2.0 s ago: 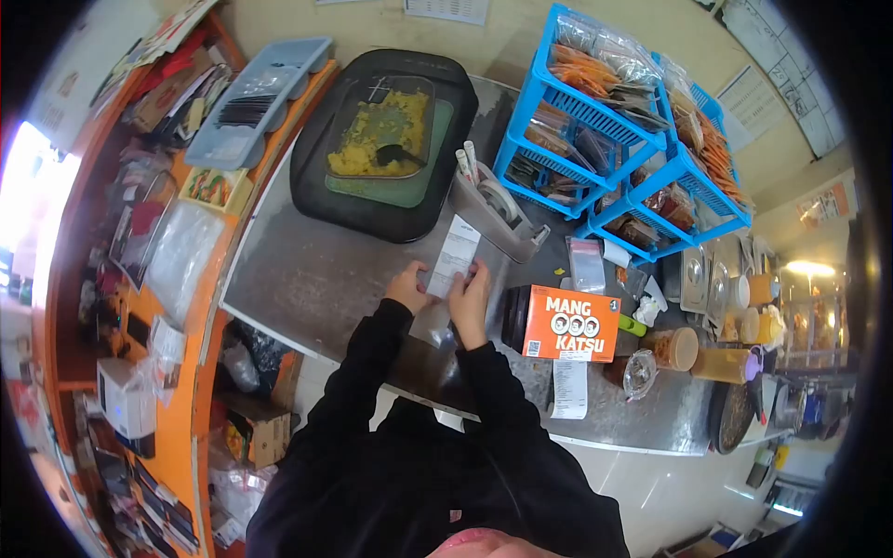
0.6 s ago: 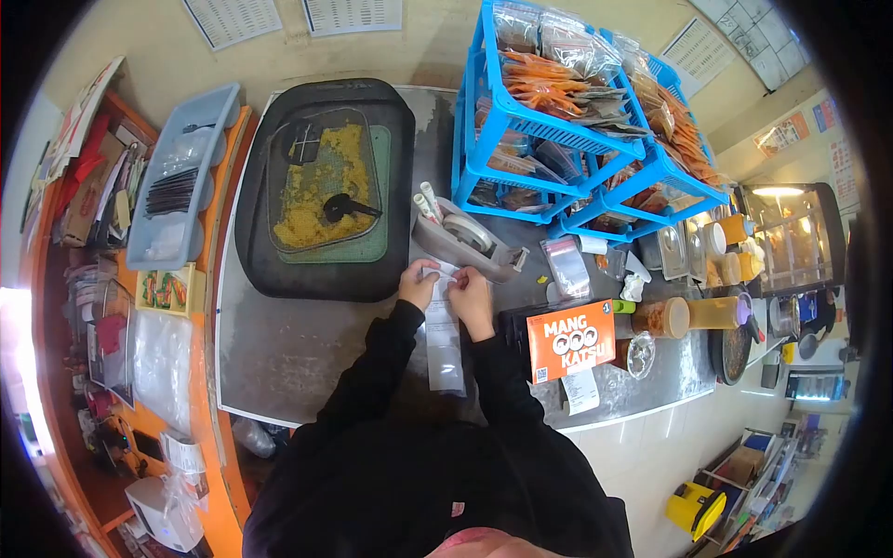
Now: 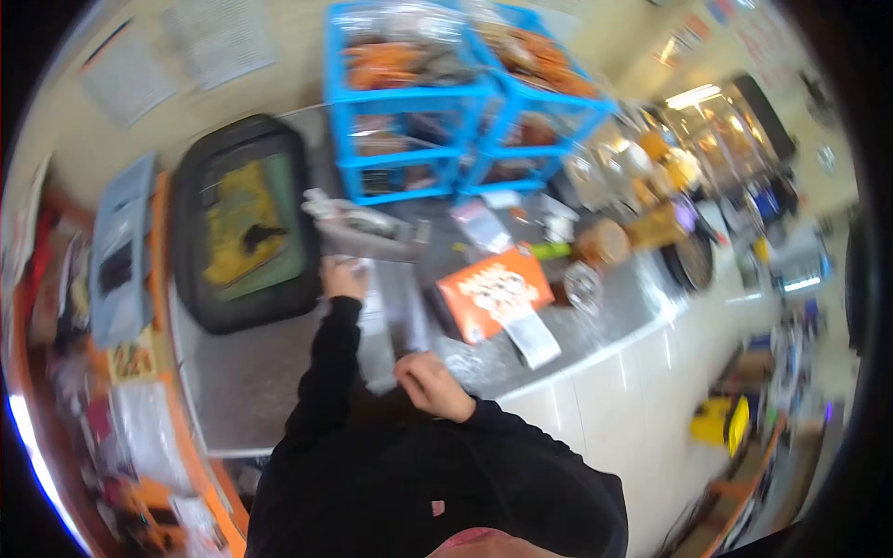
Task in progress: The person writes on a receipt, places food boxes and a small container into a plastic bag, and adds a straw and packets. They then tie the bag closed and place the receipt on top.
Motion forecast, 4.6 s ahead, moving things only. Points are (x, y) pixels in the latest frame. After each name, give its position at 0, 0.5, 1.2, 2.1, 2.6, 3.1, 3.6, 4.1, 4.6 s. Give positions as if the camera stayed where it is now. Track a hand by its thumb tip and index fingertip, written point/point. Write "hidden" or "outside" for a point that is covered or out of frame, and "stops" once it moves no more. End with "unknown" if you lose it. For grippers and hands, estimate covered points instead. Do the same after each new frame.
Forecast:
small clear plastic bag: hidden hidden hidden hidden (114, 428) (106, 457) (95, 451) (157, 419) (214, 376)
left hand: (366, 271)/(358, 264) (577, 358)/(585, 317) (574, 310)/(567, 266) (171, 443)/(157, 446) (179, 455)/(165, 456) (124, 467)/(123, 455) (95, 487)/(89, 449) (166, 444)/(165, 426) (220, 406)/(224, 398)
right hand: (407, 375)/(406, 373) (601, 341)/(613, 326) (589, 296)/(595, 291) (208, 510)/(203, 506) (119, 444)/(119, 437) (105, 453)/(104, 452) (76, 425)/(83, 428) (129, 397)/(144, 404) (206, 327)/(221, 336)

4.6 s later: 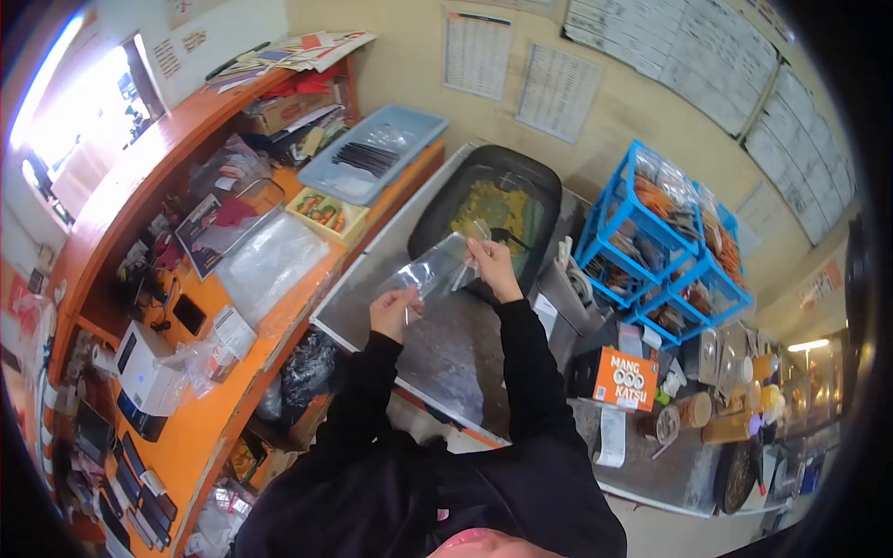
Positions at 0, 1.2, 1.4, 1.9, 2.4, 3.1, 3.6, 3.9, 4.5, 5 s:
small clear plastic bag: (433, 272) (572, 389) (583, 399) (558, 450) (533, 480) (533, 484) (605, 475) (634, 467) (640, 493) (631, 465)
sealed plastic cup of dark drink: (661, 425) (661, 425) (661, 425) (661, 425) (661, 425) (661, 425) (661, 425) (661, 425) (662, 423) (674, 445)
left hand: (409, 292)/(414, 292) (582, 390)/(587, 389) (586, 412)/(588, 414) (577, 461)/(577, 456) (546, 477)/(545, 468) (534, 480)/(538, 469) (618, 457)/(612, 459) (642, 459)/(641, 456) (661, 479)/(655, 481) (649, 445)/(645, 450)
right hand: (471, 241)/(467, 256) (589, 420)/(595, 418) (592, 429)/(602, 424) (585, 462)/(586, 461) (569, 488)/(572, 491) (577, 484)/(581, 486) (652, 492)/(645, 494) (670, 472)/(674, 480) (661, 436)/(681, 422) (696, 451)/(699, 442)

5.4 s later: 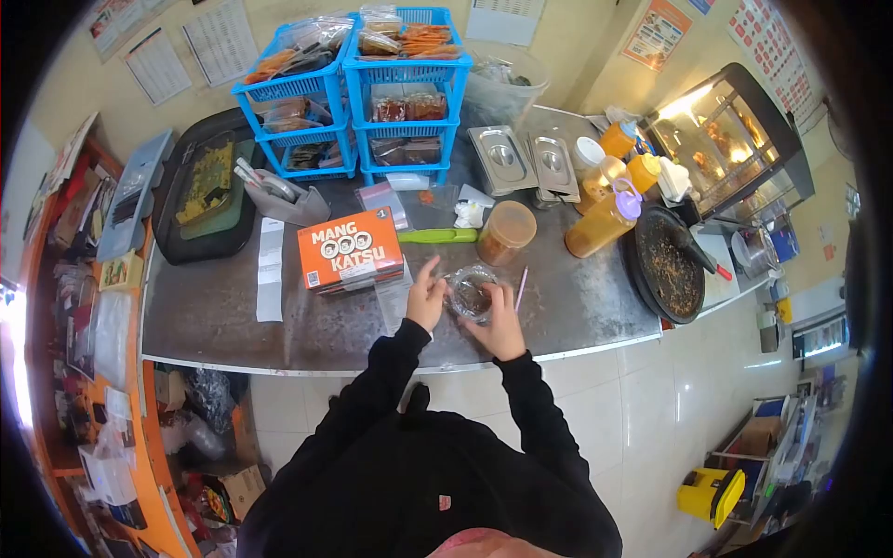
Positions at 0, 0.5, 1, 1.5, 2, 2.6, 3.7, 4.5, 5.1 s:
curled printed order receipt: (393, 303) (393, 303) (393, 303) (393, 303) (403, 312) (412, 306) (409, 322) (403, 316) (403, 316)
small clear plastic bag: (470, 299) (477, 295) (485, 254) (455, 254) (496, 268) (484, 268) (440, 263) (434, 257) (434, 257)
sealed plastic cup of dark drink: (473, 294) (473, 288) (485, 257) (454, 259) (471, 272) (470, 272) (437, 256) stops
pink pen: (520, 287) (520, 287) (520, 287) (520, 287) (525, 283) (519, 269) (491, 287) (445, 353) (432, 362)
left hand: (438, 278)/(445, 270) (452, 274)/(455, 256) (466, 233)/(481, 213) (459, 232)/(457, 201) (408, 346)/(378, 316) (419, 345)/(395, 318) (413, 363)/(399, 343) (412, 365)/(393, 331) (414, 371)/(394, 333)
right hand: (473, 318)/(486, 288) (518, 285)/(521, 287) (520, 220)/(529, 233) (474, 214)/(487, 221) (521, 297)/(529, 299) (481, 259)/(507, 271) (453, 299)/(479, 285) (417, 357)/(420, 352) (425, 375)/(423, 350)

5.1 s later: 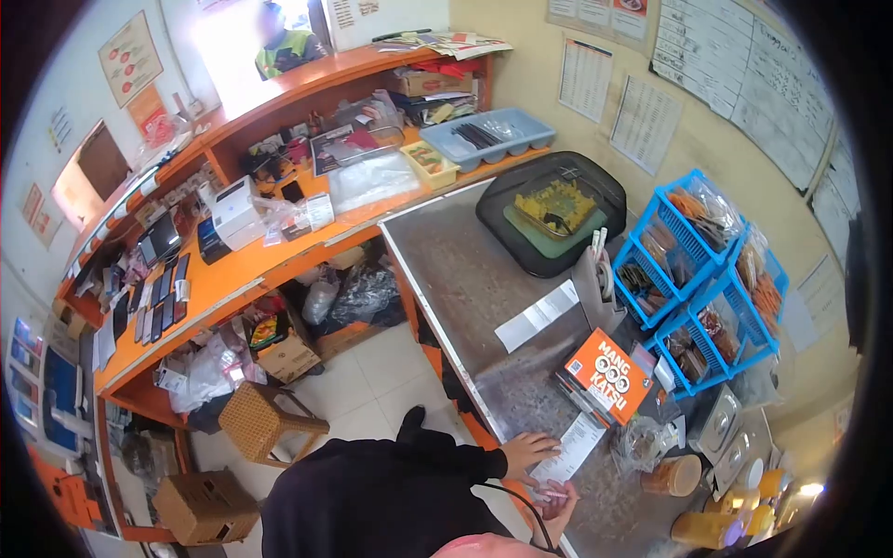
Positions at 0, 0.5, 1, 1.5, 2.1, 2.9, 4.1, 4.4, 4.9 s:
pink pen: (551, 494) (568, 505) (569, 509) hidden hidden hidden hidden hidden hidden
bagged food box with receipt: (301, 216) (301, 216) (301, 216) (301, 216) (301, 216) (300, 209) (266, 74) (280, 72) (277, 72)
left hand: (533, 484)/(559, 452) (539, 482)/(561, 452) (536, 486)/(560, 452) (490, 417)/(503, 394) (314, 277)/(311, 280) (292, 228)/(278, 225) (260, 202)/(259, 198) (263, 250)/(263, 246) (264, 263)/(264, 258)
right hand: (544, 497)/(563, 483) (571, 477)/(556, 483) (578, 479)/(568, 483) (576, 465)/(586, 476) (556, 446)/(582, 463) (337, 215)/(340, 209) (280, 67)/(284, 62) (292, 65)/(297, 62) (289, 60)/(297, 72)

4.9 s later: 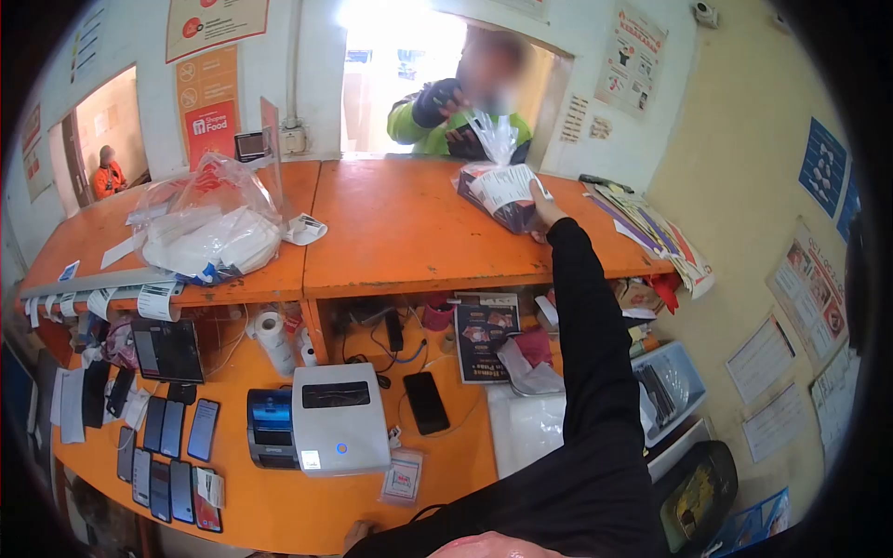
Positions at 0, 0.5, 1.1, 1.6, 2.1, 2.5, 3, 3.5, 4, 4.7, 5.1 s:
bagged food box with receipt: (500, 191) (573, 237) hidden hidden hidden hidden hidden hidden hidden hidden hidden
black wrapped straw: hidden hidden hidden hidden hidden hidden hidden hidden hidden (659, 393) (650, 410)
left hand: (379, 526)/(381, 519) (412, 524)/(418, 522) outside unknown
right hand: (529, 183)/(522, 208) (553, 442)/(564, 420) outside unknown

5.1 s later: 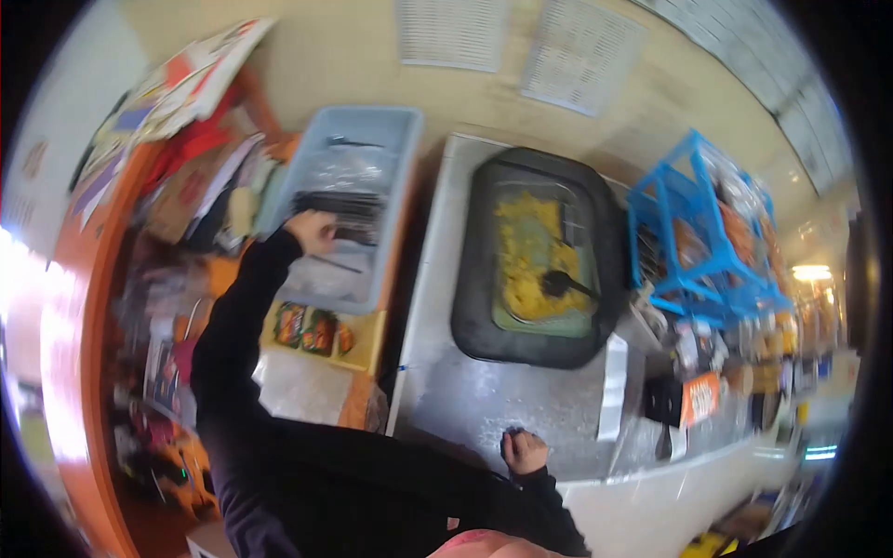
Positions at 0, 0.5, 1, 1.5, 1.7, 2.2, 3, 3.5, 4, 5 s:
black wrapped straw: (332, 262) (332, 269) (522, 337) (694, 391) (733, 402) (720, 400) (742, 436) (759, 414) (770, 418) hidden
left hand: (330, 245)/(325, 236) (335, 266)/(334, 259) (455, 338)/(470, 325) (670, 457)/(675, 453) (715, 413)/(721, 404) (704, 411)/(711, 396) (731, 438)/(740, 435) (746, 418)/(747, 416) (759, 424)/(759, 422) (731, 397)/(734, 397)
right hand: (509, 436)/(517, 444) (511, 441)/(519, 447) (534, 456)/(540, 446) (701, 458)/(704, 447) (705, 473)/(707, 466) (674, 502)/(673, 499) (670, 503)/(669, 499) (660, 519)/(658, 516) (657, 522)/(656, 519) (695, 476)/(707, 470)

